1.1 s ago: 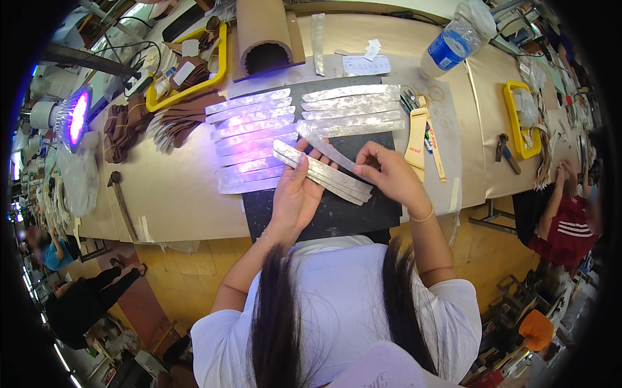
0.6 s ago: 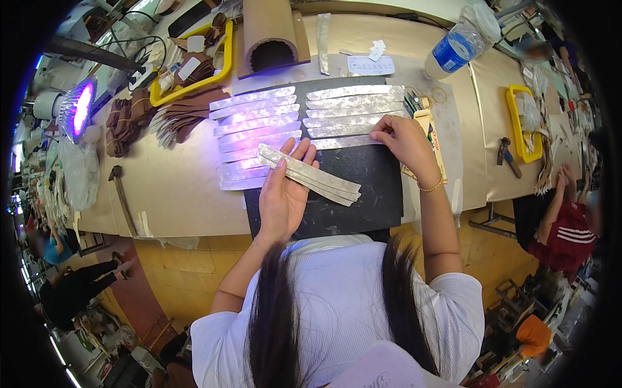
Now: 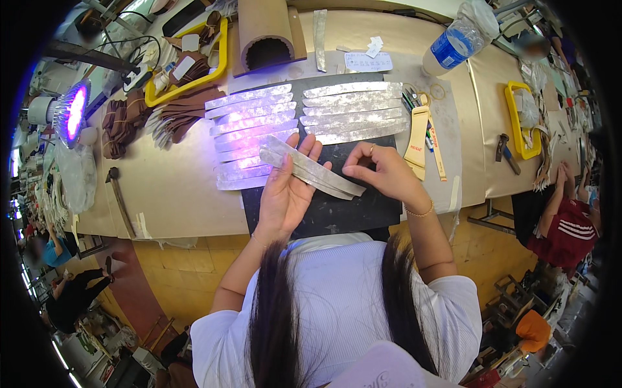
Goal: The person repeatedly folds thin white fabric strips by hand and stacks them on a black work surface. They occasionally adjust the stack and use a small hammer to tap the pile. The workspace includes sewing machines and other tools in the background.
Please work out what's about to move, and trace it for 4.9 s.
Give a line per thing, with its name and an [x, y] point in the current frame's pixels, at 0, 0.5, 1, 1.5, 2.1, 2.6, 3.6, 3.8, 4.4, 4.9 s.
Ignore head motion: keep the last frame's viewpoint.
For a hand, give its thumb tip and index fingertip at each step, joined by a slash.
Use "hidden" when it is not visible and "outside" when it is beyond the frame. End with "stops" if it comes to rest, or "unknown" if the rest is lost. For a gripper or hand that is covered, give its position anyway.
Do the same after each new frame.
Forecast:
silvery white fabric strip: [316, 167] [315, 169] [351, 153] [356, 146] [363, 142] stops
silvery white fabric strip: [310, 174] [311, 177] [305, 199] [324, 186] [324, 181] [355, 162] [367, 151] stops
silvery white fabric strip: [308, 179] [305, 194] [303, 207] [321, 192] [315, 196] [309, 200] [353, 182] [363, 168] [370, 160] [370, 160]
left hand: [283, 155]/[296, 136] [293, 159]/[299, 140] [275, 173]/[295, 160] [297, 160]/[319, 150] [302, 159]/[319, 146] [283, 175]/[299, 161] [295, 189]/[285, 157] [342, 222]/[345, 194] [363, 218]/[368, 185] [354, 214]/[361, 186]
right hand: [344, 172]/[349, 169] [335, 175]/[340, 169] [367, 153]/[372, 151] [370, 140]/[376, 137] [332, 185]/[340, 179] [367, 157]/[372, 153] [380, 176]/[381, 174] [389, 162]/[391, 160] [426, 123]/[429, 121] [434, 128]/[433, 127]

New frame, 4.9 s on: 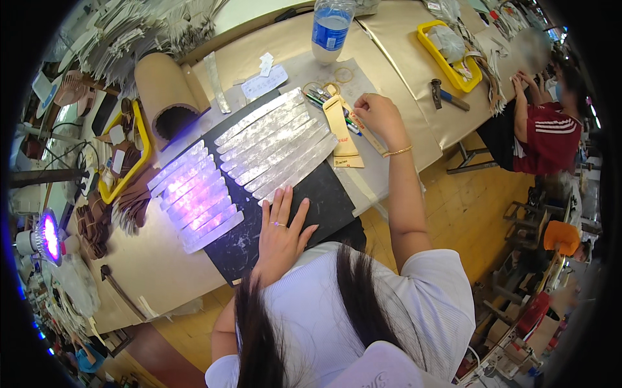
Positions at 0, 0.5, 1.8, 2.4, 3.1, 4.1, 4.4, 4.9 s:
small hammer with blue handle: [444, 95] [444, 95] [444, 95] [452, 94] [448, 101] [153, 146] [167, 108] [186, 121]
small blue metal punch: hidden hidden hidden [197, 194] [174, 151] [174, 145] [174, 143] [178, 153]
left hand: [313, 227]/[305, 200] [300, 234]/[311, 220] [313, 221]/[302, 187] [196, 197]/[198, 190] [182, 146]/[175, 147] [195, 145]/[187, 144] [185, 142]/[180, 146] [188, 152]/[185, 155]
right hand: [357, 110]/[356, 109] [437, 60]/[435, 59] [356, 151]/[354, 150] [448, 94]/[448, 81] [445, 103]/[450, 96] [177, 133]/[171, 122] [187, 113]/[184, 102] [204, 123]/[200, 114]

